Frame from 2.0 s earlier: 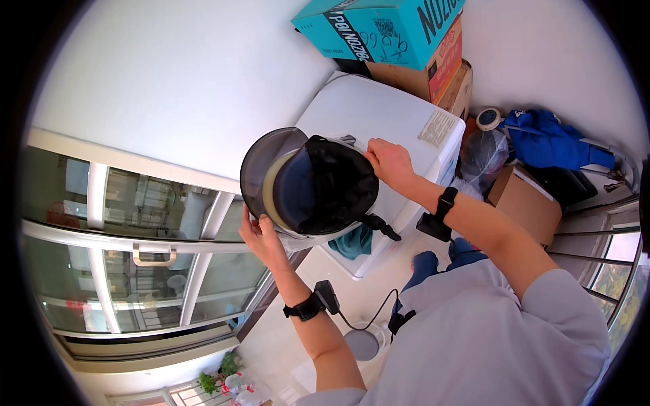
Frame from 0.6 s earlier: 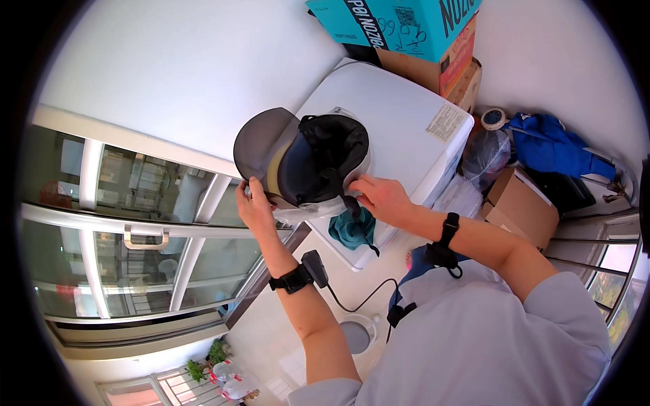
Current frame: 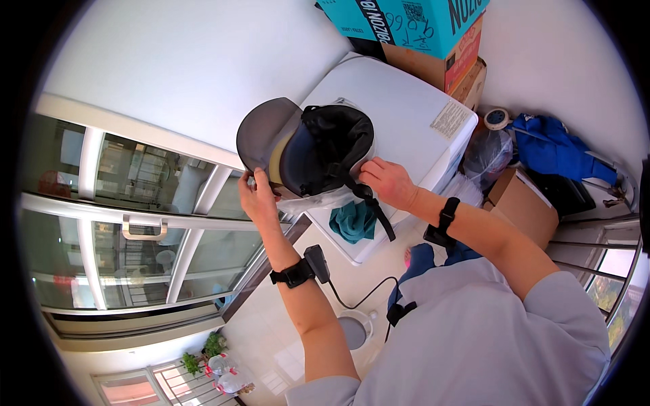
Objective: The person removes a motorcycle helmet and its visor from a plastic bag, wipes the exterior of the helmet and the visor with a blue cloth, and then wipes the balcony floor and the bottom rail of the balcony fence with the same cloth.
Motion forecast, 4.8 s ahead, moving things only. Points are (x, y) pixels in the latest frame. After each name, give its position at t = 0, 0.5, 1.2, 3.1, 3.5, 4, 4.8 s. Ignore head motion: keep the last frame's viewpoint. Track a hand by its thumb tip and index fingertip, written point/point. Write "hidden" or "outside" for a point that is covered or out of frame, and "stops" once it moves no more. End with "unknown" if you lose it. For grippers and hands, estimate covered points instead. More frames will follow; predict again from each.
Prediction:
white helmet with iridescent visor: (309, 154) (311, 155) (336, 153) (341, 163) (339, 165) stops
clear plastic bag with red print: (323, 199) (329, 198) (369, 178) (348, 203) (345, 207) (346, 204) (354, 206)
left hand: (258, 168)/(252, 171) (256, 176)/(252, 174) (261, 169)/(260, 162) (286, 160)/(287, 158) (290, 156)/(290, 154) (296, 163)/(295, 163) (343, 202)/(313, 207)
right hand: (370, 182)/(366, 180) (378, 193)/(378, 184) (410, 134)/(410, 132) (387, 208)/(370, 205) (383, 213)/(359, 220) (371, 167)/(347, 162) (391, 159)/(371, 167)

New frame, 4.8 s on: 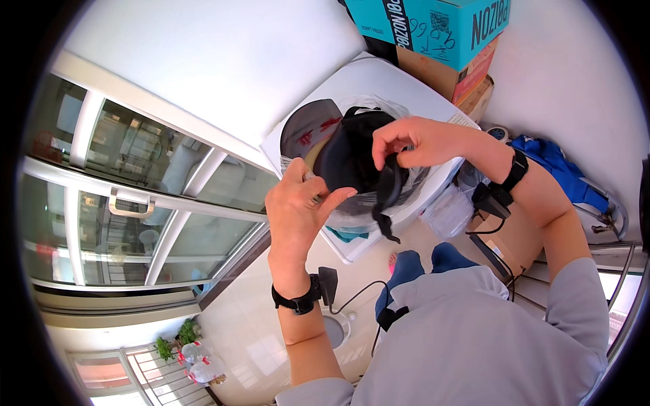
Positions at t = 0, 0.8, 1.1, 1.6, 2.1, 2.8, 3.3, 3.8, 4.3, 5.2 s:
white helmet with iridescent visor: (347, 159) (356, 158) (361, 155) (365, 149) (373, 146) (365, 143) (368, 141) (367, 141) (368, 139) (380, 133)
clear plastic bag with red print: (361, 201) (380, 197) (388, 192) (392, 186) (395, 184) (388, 184) (389, 180) (389, 180) (387, 185) (388, 160)
left hand: (350, 195)/(319, 197) (351, 197)/(319, 213) (348, 195)/(318, 211) (346, 188)/(319, 204) (349, 183)/(321, 199) (337, 169)/(315, 187) (340, 161)/(317, 179) (339, 163)/(322, 176) (344, 152)/(331, 153) (344, 114)/(324, 83)
right hand: (403, 159)/(383, 163) (388, 147)/(373, 128) (403, 117)/(406, 107) (413, 87)/(412, 80) (443, 125)/(436, 117) (418, 128)/(411, 127) (418, 124)/(407, 113) (422, 111)/(414, 102) (409, 120)/(393, 113) (384, 123)/(370, 107)

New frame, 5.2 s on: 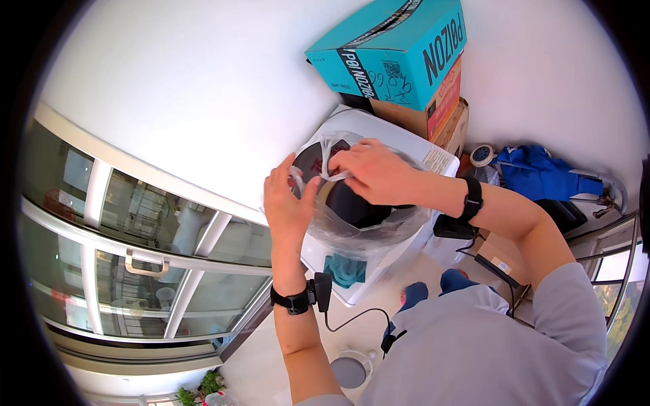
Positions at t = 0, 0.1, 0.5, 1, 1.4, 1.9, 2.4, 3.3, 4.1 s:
white helmet with iridescent visor: (351, 193) (347, 192) (350, 198) (351, 204) (360, 196) (368, 195) (378, 212) (427, 206) (473, 201)
clear plastic bag with red print: (362, 215) (359, 215) (360, 223) (363, 227) (371, 224) (377, 226) (383, 226) (423, 206) (475, 202)
left hand: (318, 181)/(297, 158) (307, 182)/(287, 163) (292, 187)/(281, 179) (284, 202)/(279, 196) (295, 183)/(301, 178) (309, 185)/(305, 181) (324, 192)/(304, 167) (370, 211)/(352, 193) (476, 235)/(457, 222)
right hand: (354, 183)/(338, 172) (376, 177)/(362, 165) (410, 189)/(393, 172) (414, 190)/(398, 180) (402, 201)/(385, 175) (332, 240)/(303, 197) (356, 177)/(344, 182) (435, 175)/(438, 144) (489, 206)/(476, 191)

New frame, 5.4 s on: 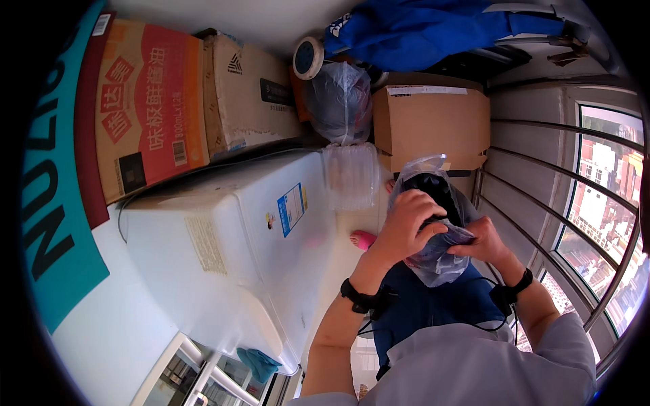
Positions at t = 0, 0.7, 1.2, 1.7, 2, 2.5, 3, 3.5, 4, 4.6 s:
white helmet with iridescent visor: (435, 225) (453, 181) (449, 182) (449, 185) (455, 189) (486, 213) (462, 159) (460, 176) (442, 191) (278, 295)
clear plastic bag with red print: (435, 231) (443, 187) (440, 188) (440, 192) (450, 195) (473, 227) (449, 174) (449, 186) (429, 208) (292, 305)
dark helmet wrapped in a plastic bag: (340, 101) (334, 101) (332, 103) (342, 124) (328, 181) (401, 152) hidden hidden (148, 332) (162, 323)
left hand: (441, 222)/(437, 211) (313, 134)/(330, 135) (313, 136)/(330, 135) (340, 167)/(350, 160) (351, 191)/(361, 184) (341, 205)/(352, 185) (96, 350)/(77, 304) unknown
right hand: (451, 252)/(465, 244) (487, 198)/(488, 193) (478, 194)/(478, 195) (479, 196)/(477, 199) (482, 203)/(480, 205) (503, 212)/(496, 214) (517, 147)/(504, 147) (528, 146)/(513, 146) (553, 160)/(534, 149) outside/(505, 348)

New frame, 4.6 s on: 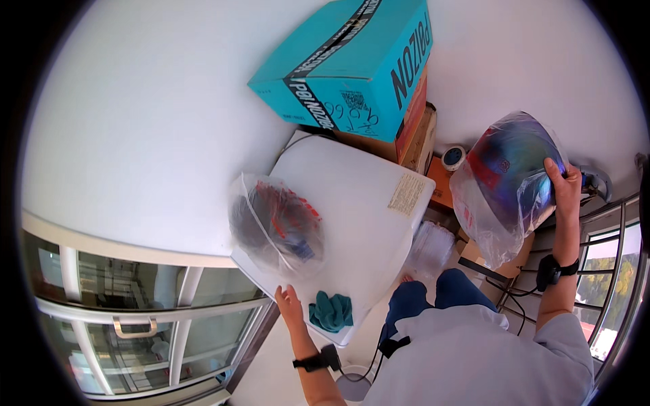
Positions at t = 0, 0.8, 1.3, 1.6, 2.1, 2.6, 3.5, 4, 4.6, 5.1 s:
white helmet with iridescent visor: (508, 181) (477, 98) (475, 98) (477, 88) (478, 53) (495, 39) outside outside (340, 10) (336, 10)
clear plastic bag with red print: (502, 193) (482, 110) (480, 106) (481, 95) (480, 60) (498, 47) outside outside (332, 11) (330, 7)
teal cloth: (331, 312) (367, 50) (275, 70) (329, 36) (414, 3) (322, 54) (321, 43) (317, 87) (361, 264) (369, 266)
left hand: (292, 286)/(286, 283) (357, 78)/(335, 56) (268, 62)/(255, 72) (331, 37)/(310, 38) (395, 19)/(397, 6) (294, 83)/(284, 73) (286, 57)/(265, 60) (254, 128)/(238, 128) (335, 264)/(326, 266) (288, 269)/(296, 261)
right hand: (547, 161)/(545, 167) (485, 84)/(498, 92) (474, 84)/(484, 89) (474, 75)/(481, 78) (475, 34)/(478, 41) (503, 10)/(503, 18) outside outside (410, 2)/outside (407, 8)/(381, 8)

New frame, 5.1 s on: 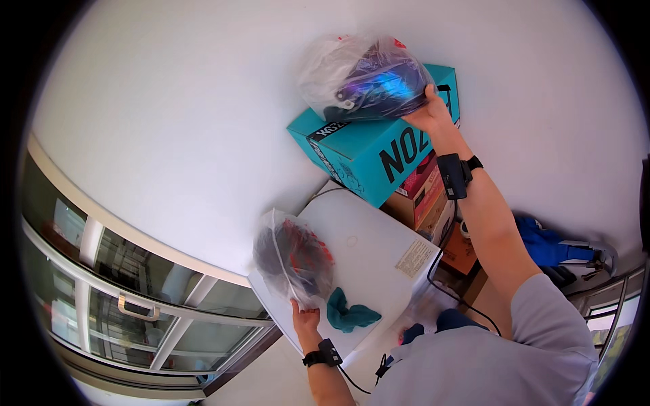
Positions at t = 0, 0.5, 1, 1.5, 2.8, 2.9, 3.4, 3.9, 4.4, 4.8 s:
white helmet with iridescent visor: (366, 79) (368, 71) (384, 15) (415, 4) (364, 36) (364, 37) (346, 69) (343, 72) (352, 67) (350, 69)
clear plastic bag with red print: (361, 76) (363, 67) (379, 12) (411, 1) (359, 26) (359, 28) (345, 57) (343, 61) (350, 58) (350, 60)
dark helmet wrapped in a plastic bag: (294, 258) (274, 239) (296, 105) (373, 89) (348, 118) stops
left hand: (292, 299)/(300, 294) (265, 278)/(267, 266) (280, 158)/(283, 144) (320, 111)/(330, 111) (315, 70)/(326, 69) (313, 71)/(324, 70) (286, 96)/(295, 99) (297, 95)/(301, 102) (297, 132)/(287, 131) (306, 192)/(296, 185)
right hand: (429, 81)/(407, 80) (411, 73)/(396, 68) (435, 21)/(420, 15) (446, 14)/(430, 4) (332, 73)/(328, 71) (332, 74)/(327, 72) (381, 88)/(390, 52) (346, 88)/(350, 51) (367, 86)/(381, 53) (365, 92)/(380, 56)

